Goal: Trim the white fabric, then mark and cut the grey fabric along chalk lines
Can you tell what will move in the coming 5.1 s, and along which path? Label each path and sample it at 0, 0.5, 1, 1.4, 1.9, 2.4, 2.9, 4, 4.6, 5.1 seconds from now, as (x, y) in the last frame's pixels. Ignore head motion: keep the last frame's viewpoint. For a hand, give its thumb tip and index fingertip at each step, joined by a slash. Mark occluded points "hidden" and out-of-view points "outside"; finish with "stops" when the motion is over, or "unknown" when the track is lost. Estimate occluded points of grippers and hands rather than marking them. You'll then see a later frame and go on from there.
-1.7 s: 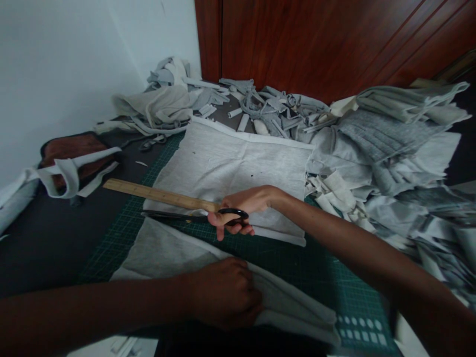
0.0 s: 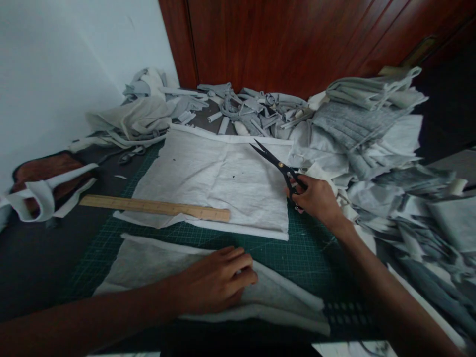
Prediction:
black scissors: (281, 166) (278, 172) (281, 176) stops
wooden ruler: (156, 207) (156, 207) (156, 207) (156, 207) (156, 207) (156, 207) (148, 206) (152, 208) (155, 212) (148, 220)
wide white fabric strip: (205, 280) (204, 276) (202, 272) (212, 262) (228, 115) (224, 134) stops
left hand: (241, 282)/(247, 288) (243, 251)/(246, 252) (235, 244)/(235, 242) (191, 243)/(193, 239) (166, 45)/(149, 51) (235, 179)/(241, 178) (206, 212)/(210, 209) (211, 224)/(220, 219) (209, 231)/(212, 225) (211, 227)/(225, 215)
right hand: (289, 191)/(291, 186) (293, 196)/(291, 187) (264, 287)/(270, 268) (287, 250)/(284, 249) (322, 122)/(320, 122) (293, 197)/(294, 192) (286, 205)/(291, 198) (303, 211)/(296, 194) (284, 225)/(278, 213) (261, 261)/(257, 262)

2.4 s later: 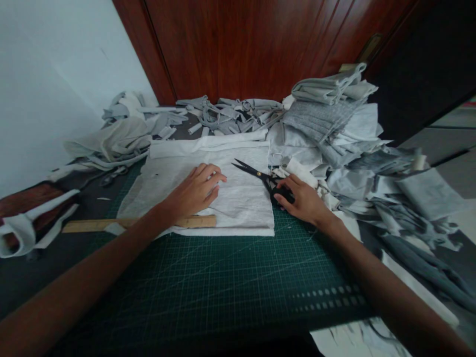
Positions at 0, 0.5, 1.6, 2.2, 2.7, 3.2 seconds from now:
wooden ruler: (140, 224) (135, 225) (138, 225) (142, 230) (135, 238) (101, 246)
large white fabric sheet: (204, 191) (204, 191) (201, 192) (201, 196) (196, 200) (199, 202)
left hand: (217, 186)/(223, 184) (192, 222)/(197, 219) (198, 233)/(207, 227) (197, 240)/(200, 234) (199, 236)/(212, 222) (179, 213)/(184, 203)
right hand: (275, 195)/(276, 190) (271, 203)/(275, 196) (287, 207)/(280, 191) (266, 223)/(261, 212) (252, 262)/(248, 263) (256, 267)/(240, 261)

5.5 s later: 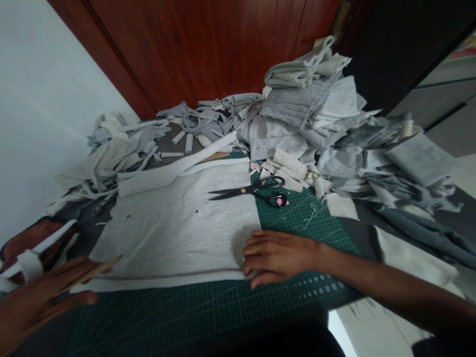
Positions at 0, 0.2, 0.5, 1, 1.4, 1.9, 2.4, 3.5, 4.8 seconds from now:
wooden ruler: hidden (75, 272) (195, 253) (204, 241) (207, 234) (207, 273) (206, 294) (208, 301) (208, 304)
large white fabric sheet: (182, 226) (185, 238) stops
wide white fabric strip: (182, 167) (182, 167) (182, 167) (182, 167) (182, 167) (182, 167) (182, 167) (182, 167) (187, 150)
right hand: (250, 286)/(248, 273) (256, 240)/(251, 235) (262, 233)/(249, 219) (257, 236)/(253, 228) (264, 234)/(261, 227) (263, 274)/(265, 263) (266, 297)/(268, 289) (260, 292)/(260, 285) (257, 249)/(261, 253)

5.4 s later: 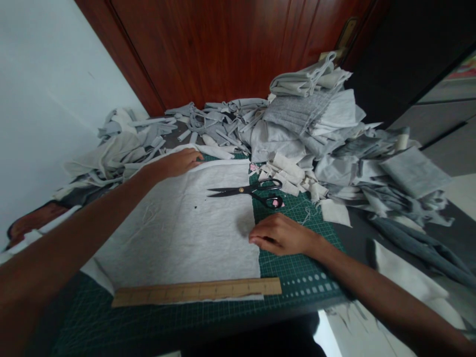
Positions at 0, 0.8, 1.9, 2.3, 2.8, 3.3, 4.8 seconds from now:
wooden ruler: (198, 292) (198, 292) (196, 294) (196, 292) (194, 295) (193, 296) (186, 293)
wooden ruler: hidden (192, 139) (157, 252) (119, 258) (60, 288) (44, 294) (35, 302)
wide white fabric strip: (190, 148) (179, 155) stops
reddish-brown pouch: (36, 219) (36, 219) (36, 219) (36, 219) (5, 239) hidden hidden
left hand: (203, 167)/(203, 161) (192, 139)/(189, 137) (153, 257)/(174, 244) (102, 273)/(132, 255) (41, 311)/(79, 286) (60, 308)/(83, 283) (74, 320)/(98, 305)
right hand: (250, 243)/(256, 247) (252, 243)/(256, 248) (246, 288)/(233, 278) (244, 303)/(230, 286) (244, 301)/(231, 285) stops

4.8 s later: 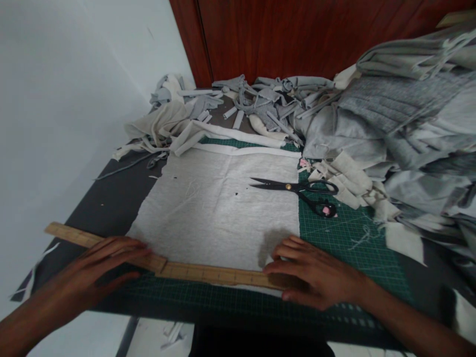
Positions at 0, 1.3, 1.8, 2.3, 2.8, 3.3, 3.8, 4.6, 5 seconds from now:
wooden ruler: (104, 245) (115, 249) (113, 248) (113, 247) (108, 244) (100, 246) (118, 215) (109, 242) (109, 244)
left hand: (128, 265)/(146, 258) (176, 275)/(202, 270) (161, 270)/(189, 267) (159, 274)/(186, 270) (111, 266)/(129, 248) (116, 253)/(136, 237) (123, 237)/(143, 225) (117, 254)/(139, 246) (120, 257)/(141, 246)
right hand: (281, 300)/(266, 277) (285, 281)/(283, 276) (284, 284)/(280, 275) (286, 295)/(278, 285) (286, 298)/(272, 282) (283, 297)/(271, 289) stops

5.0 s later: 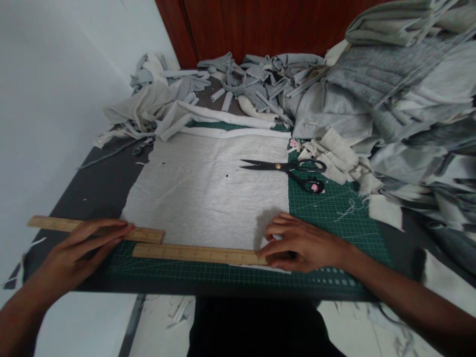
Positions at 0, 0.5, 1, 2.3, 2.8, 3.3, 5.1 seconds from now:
wooden ruler: (97, 229) (95, 229) (97, 228) (92, 230) (50, 250) (57, 219) (245, 186)
left hand: (110, 242)/(131, 230) (133, 256)/(150, 241) (172, 242)/(194, 231) (131, 217)/(144, 206) (76, 236)/(93, 225) (61, 224)/(72, 202) (248, 196)/(256, 192)
right hand: (270, 268)/(260, 260) (267, 270)/(257, 253) (287, 211)/(279, 209) (300, 186)/(291, 181) (294, 194)/(282, 194) (315, 174)/(305, 168) (347, 185)/(342, 184)

